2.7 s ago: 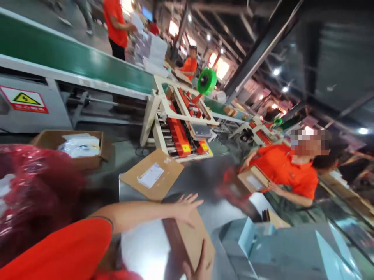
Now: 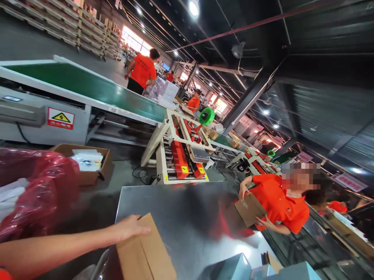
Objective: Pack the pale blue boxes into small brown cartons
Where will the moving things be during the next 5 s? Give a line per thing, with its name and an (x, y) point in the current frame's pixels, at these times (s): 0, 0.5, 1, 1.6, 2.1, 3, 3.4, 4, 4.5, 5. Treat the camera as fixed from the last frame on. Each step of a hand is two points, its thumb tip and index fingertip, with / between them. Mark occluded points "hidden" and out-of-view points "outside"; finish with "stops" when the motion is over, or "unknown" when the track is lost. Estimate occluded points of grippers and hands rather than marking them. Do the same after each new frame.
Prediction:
small brown carton: (145, 253) (155, 236) (167, 238) (165, 230) (171, 248) (177, 259) (180, 224) (198, 176) (194, 165) hidden
pale blue box: hidden hidden outside outside (204, 233) hidden hidden hidden hidden hidden
left hand: (151, 228)/(152, 223) (159, 197)/(163, 198) (174, 201)/(175, 201) (175, 201)/(176, 202) (187, 210)/(185, 213) (186, 249)/(194, 222) (170, 193)/(171, 197) (152, 213)/(155, 212) (154, 211)/(154, 211) unknown

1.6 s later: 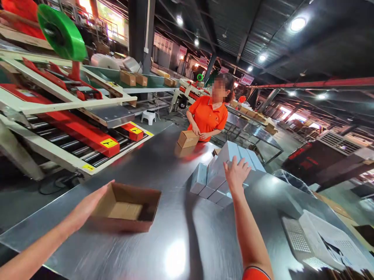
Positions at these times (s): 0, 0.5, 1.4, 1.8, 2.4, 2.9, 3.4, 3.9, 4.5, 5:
small brown carton: (124, 208) (137, 213) (149, 212) (134, 192) (130, 139) (115, 130) hidden hidden hidden hidden
pale blue box: (225, 163) (156, 183) hidden hidden hidden hidden hidden hidden hidden hidden
pale blue box: hidden hidden (174, 176) (174, 176) (174, 176) (174, 173) (175, 172) (188, 167) (205, 162) (193, 154)
pale blue box: hidden (250, 165) (250, 165) (250, 165) (250, 165) (250, 165) (250, 165) (250, 165) (259, 186) (213, 188)
left hand: (107, 186)/(115, 182) (128, 182)/(132, 183) (152, 201)/(149, 179) (97, 182)/(106, 182) (95, 211)/(100, 206) (97, 207)/(99, 205) unknown
right hand: (227, 161)/(236, 156) (173, 202)/(174, 188) unknown

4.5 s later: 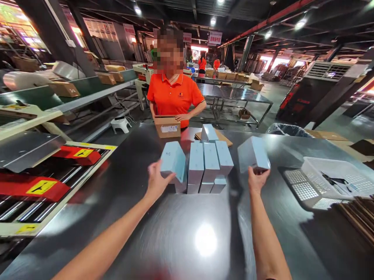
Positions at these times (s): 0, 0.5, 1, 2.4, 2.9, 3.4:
pale blue box: (173, 161) (156, 156) (140, 151) stops
pale blue box: (254, 155) (207, 175) (199, 175) (197, 161) (196, 155) hidden
small brown carton: (222, 138) (222, 138) (222, 138) (222, 138) (212, 137) (215, 134)
left hand: (171, 172)/(160, 159) (157, 168)/(148, 155) (137, 165)/(122, 150) (168, 232)/(175, 225) unknown
right hand: (249, 167)/(266, 165) (202, 185)/(213, 183) (196, 187)/(207, 183) (206, 151)/(200, 152) (209, 154)/(216, 149) (218, 146)/(222, 144)

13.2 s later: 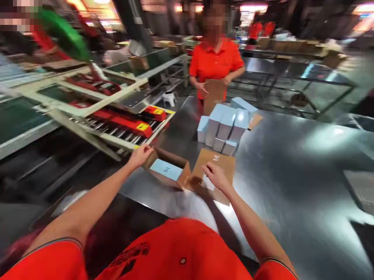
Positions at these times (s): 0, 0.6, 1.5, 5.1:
small brown carton: (213, 176) (213, 176) (213, 176) (169, 185)
left hand: (159, 149)/(155, 150) (165, 166)/(160, 171) (160, 163)/(149, 157) unknown
right hand: (201, 165)/(202, 172) (169, 165)/(172, 162) (174, 185)/(178, 168) (189, 169)/(188, 176)

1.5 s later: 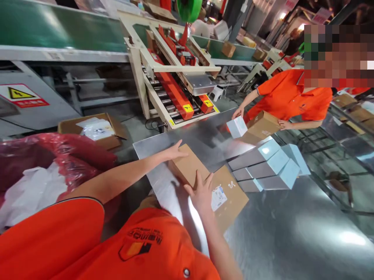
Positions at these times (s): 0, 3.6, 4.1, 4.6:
small brown carton: (224, 199) (183, 180) (195, 181) (191, 175)
right hand: (187, 185)/(199, 171) (208, 180)/(201, 184) (221, 179)/(214, 171) (198, 179)/(204, 168)

